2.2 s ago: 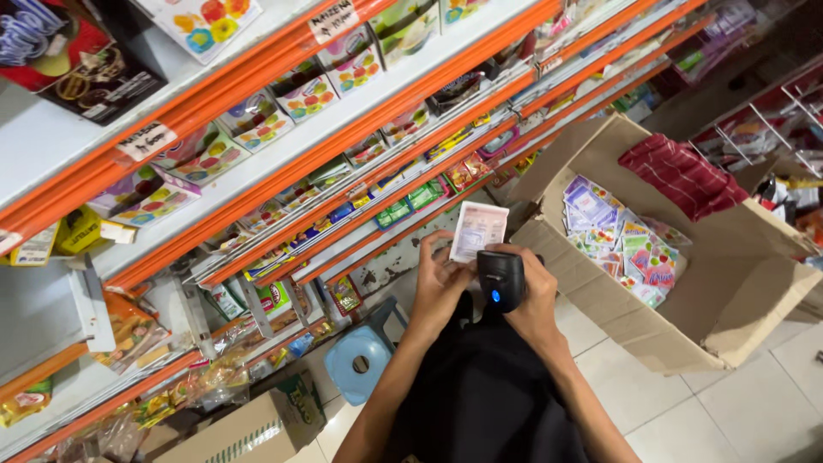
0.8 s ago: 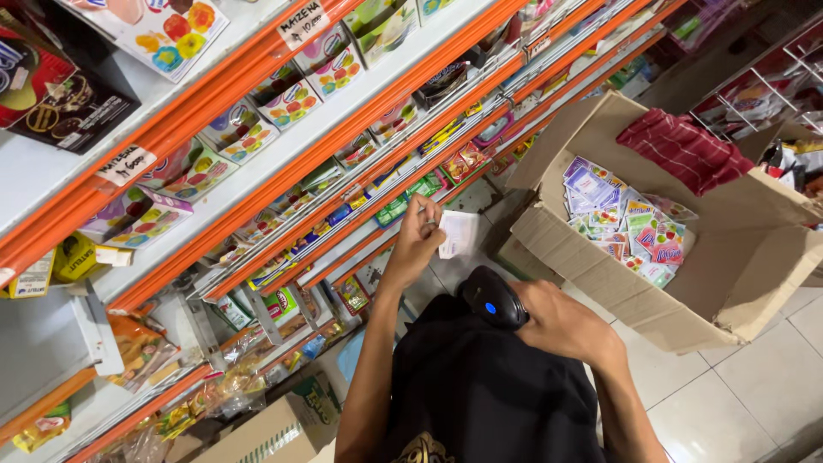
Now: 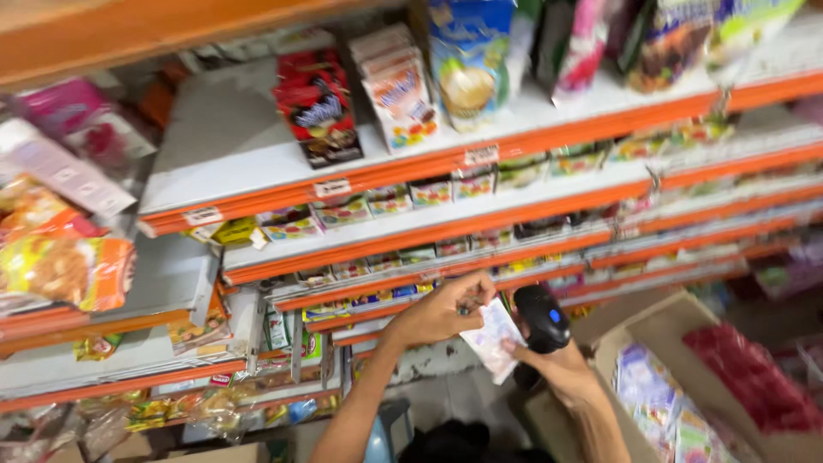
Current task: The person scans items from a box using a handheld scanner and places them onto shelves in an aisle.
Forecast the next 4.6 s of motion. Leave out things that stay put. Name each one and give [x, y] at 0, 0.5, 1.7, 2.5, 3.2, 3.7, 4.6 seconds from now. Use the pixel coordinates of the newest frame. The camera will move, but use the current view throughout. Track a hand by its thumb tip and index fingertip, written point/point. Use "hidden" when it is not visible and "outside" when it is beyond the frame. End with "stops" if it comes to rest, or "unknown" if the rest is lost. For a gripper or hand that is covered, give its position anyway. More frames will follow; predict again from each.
black handheld barcode scanner: [541, 318] [496, 134] [451, 178] [680, 425] [628, 447] [669, 410] [666, 380]
white and peach Nutrijell sachet: [495, 338] [424, 153] [403, 108] hidden hidden hidden hidden
white and peach Nutrijell sachet: hidden hidden hidden hidden hidden [633, 410] [548, 346]
left hand: [483, 323]/[484, 307] [409, 218]/[432, 161] [424, 128]/[419, 101] [615, 435]/[635, 406] [599, 444]/[611, 435] [657, 401]/[648, 368] [529, 331]/[513, 311]
right hand: [508, 342]/[516, 310] [456, 166]/[471, 147] [440, 187]/[441, 157] [648, 416]/[646, 420] [614, 453]/[632, 447] [644, 429]/[653, 426] [638, 379]/[634, 381]

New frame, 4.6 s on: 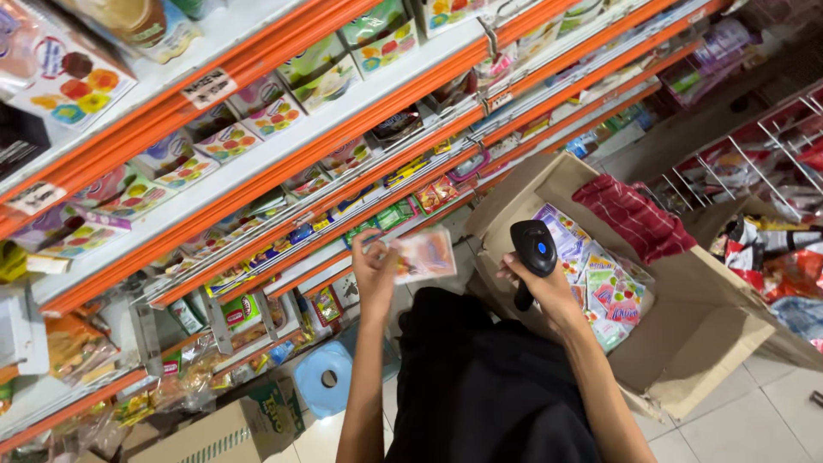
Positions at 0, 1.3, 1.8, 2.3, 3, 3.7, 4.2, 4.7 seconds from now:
black handheld barcode scanner: [534, 250] [551, 266] [542, 267] [540, 266] [538, 266] [233, 150] [186, 159] [283, 184]
white and peach Nutrijell sachet: [423, 256] hidden [496, 265] [486, 246] [471, 261] [65, 198] outside outside
left hand: [398, 249]/[381, 234] [450, 267]/[458, 256] [488, 279]/[506, 262] [481, 267]/[474, 244] [456, 274]/[455, 244] [139, 259]/[89, 219] outside [142, 168]/[44, 127]
right hand: [507, 259]/[508, 259] [524, 279]/[530, 272] [500, 296]/[515, 287] [512, 274]/[522, 271] [505, 279]/[522, 266] [195, 209]/[200, 173] [192, 178]/[153, 144] [294, 206]/[257, 153]

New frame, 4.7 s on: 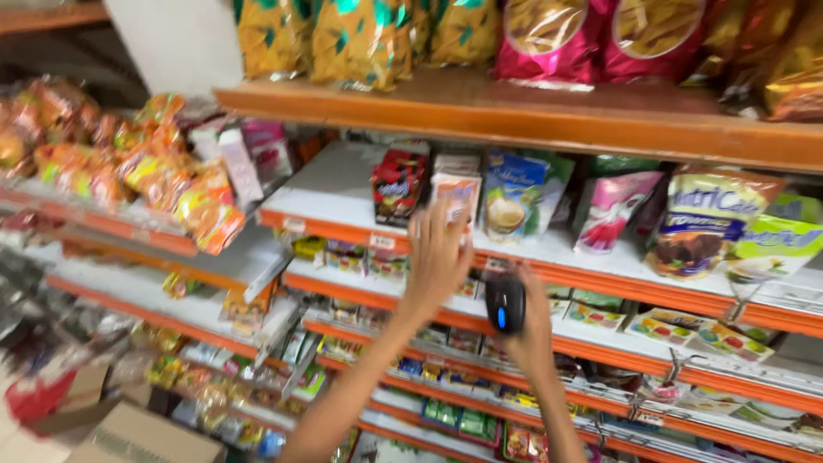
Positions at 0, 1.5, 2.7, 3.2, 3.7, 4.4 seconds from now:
black handheld barcode scanner: [505, 302] outside outside outside outside outside
white and peach Nutrijell sachet: hidden hidden outside outside [511, 454] [503, 431]
left hand: [467, 240]/[465, 202] outside outside [512, 440]/[501, 442] [474, 403]/[465, 408] [505, 428]/[509, 430]
right hand: [495, 317]/[513, 278] outside outside outside outside outside

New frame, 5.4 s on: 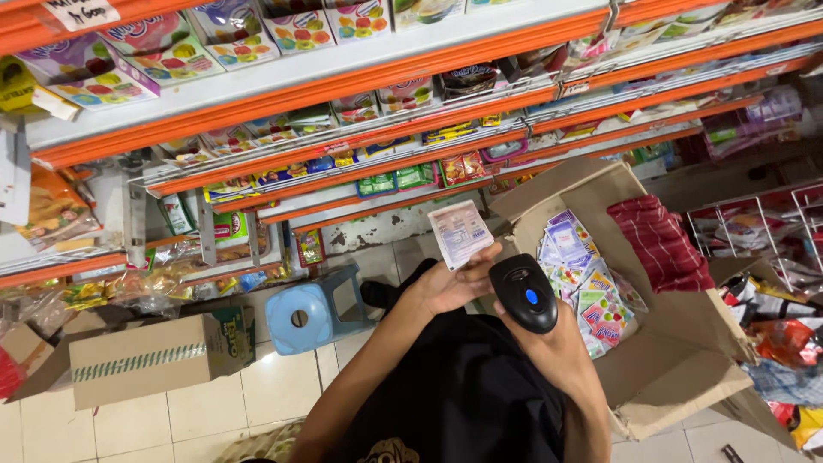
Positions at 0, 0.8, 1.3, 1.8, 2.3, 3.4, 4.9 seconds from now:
black handheld barcode scanner: [523, 292] [538, 295] [471, 231] [438, 30] outside outside [532, 258]
white and peach Nutrijell sachet: [460, 234] [472, 264] [400, 248] outside outside hidden hidden
left hand: [481, 246]/[476, 262] [456, 239]/[443, 245] [391, 224]/[392, 217] [182, 55]/outside outside outside [487, 287]/[494, 272]
right hand: [500, 311]/[509, 315] [502, 302]/[507, 305] [430, 260]/[444, 243] [334, 27]/[352, 5] outside outside [496, 265]/[507, 266]

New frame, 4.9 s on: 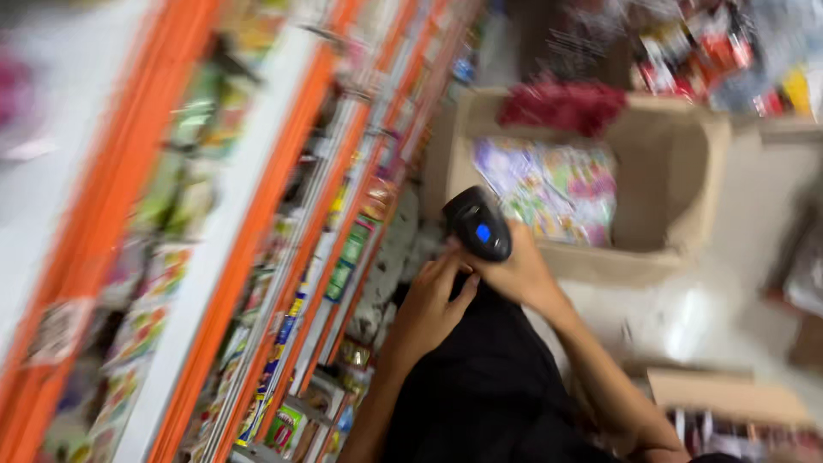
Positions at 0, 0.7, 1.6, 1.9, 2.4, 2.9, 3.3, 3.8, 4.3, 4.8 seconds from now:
black handheld barcode scanner: [477, 224] [643, 238] [612, 224] [610, 226] [619, 230] [617, 231] [611, 209] [590, 163] [608, 163] [607, 178]
bunch of pink jelly powder sachets: [586, 176] [586, 176] [586, 176] [586, 176] [555, 175] [506, 214] [532, 215] [551, 183] [547, 183] [547, 196]
left hand: [475, 279]/[467, 262] [542, 206]/[542, 197] [513, 200]/[520, 189] [538, 174]/[562, 148] [536, 179]/[548, 174] [501, 225]/[501, 214] [507, 215]/[508, 203] [514, 188]/[514, 184] [515, 192]/[516, 181] [535, 191]/[528, 182]
right hand: [462, 259]/[469, 248] [628, 245]/[634, 249] [609, 234]/[615, 211] [610, 236]/[615, 211] [618, 243]/[624, 217] [602, 243]/[614, 231] [601, 233]/[607, 220] [572, 185]/[577, 184] [583, 175]/[585, 169] [574, 198]/[587, 188]

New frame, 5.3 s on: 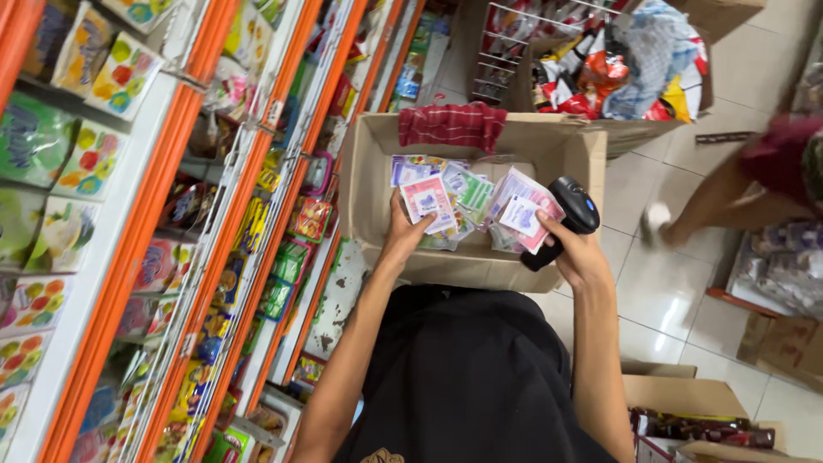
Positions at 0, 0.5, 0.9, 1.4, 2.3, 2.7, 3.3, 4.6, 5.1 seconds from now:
black handheld barcode scanner: [571, 210] [554, 220] [538, 230] [513, 242] [366, 361] [350, 363] [313, 343] [255, 376] [304, 336]
bunch of pink jelly powder sachets: [525, 208] [503, 225] [450, 243] [431, 264] [296, 323] [207, 427] [229, 406] [240, 436] [264, 394]
small pink-bordered sachet: [428, 203] [445, 197] stops
left hand: [435, 209]/[411, 184] [475, 216]/[469, 234] [404, 242]/[415, 250] [387, 267]/[386, 250] [277, 338]/[292, 348] [248, 396]/[257, 380] [244, 415]/[244, 407] outside/[221, 448] [262, 423]/[215, 400]
right hand: [538, 220]/[549, 212] [524, 231]/[529, 219] [515, 236]/[515, 234] [489, 252]/[493, 252] [386, 371]/[389, 357] [345, 394]/[353, 373] [300, 374]/[281, 355] [258, 411]/[253, 393] [299, 378]/[303, 356]

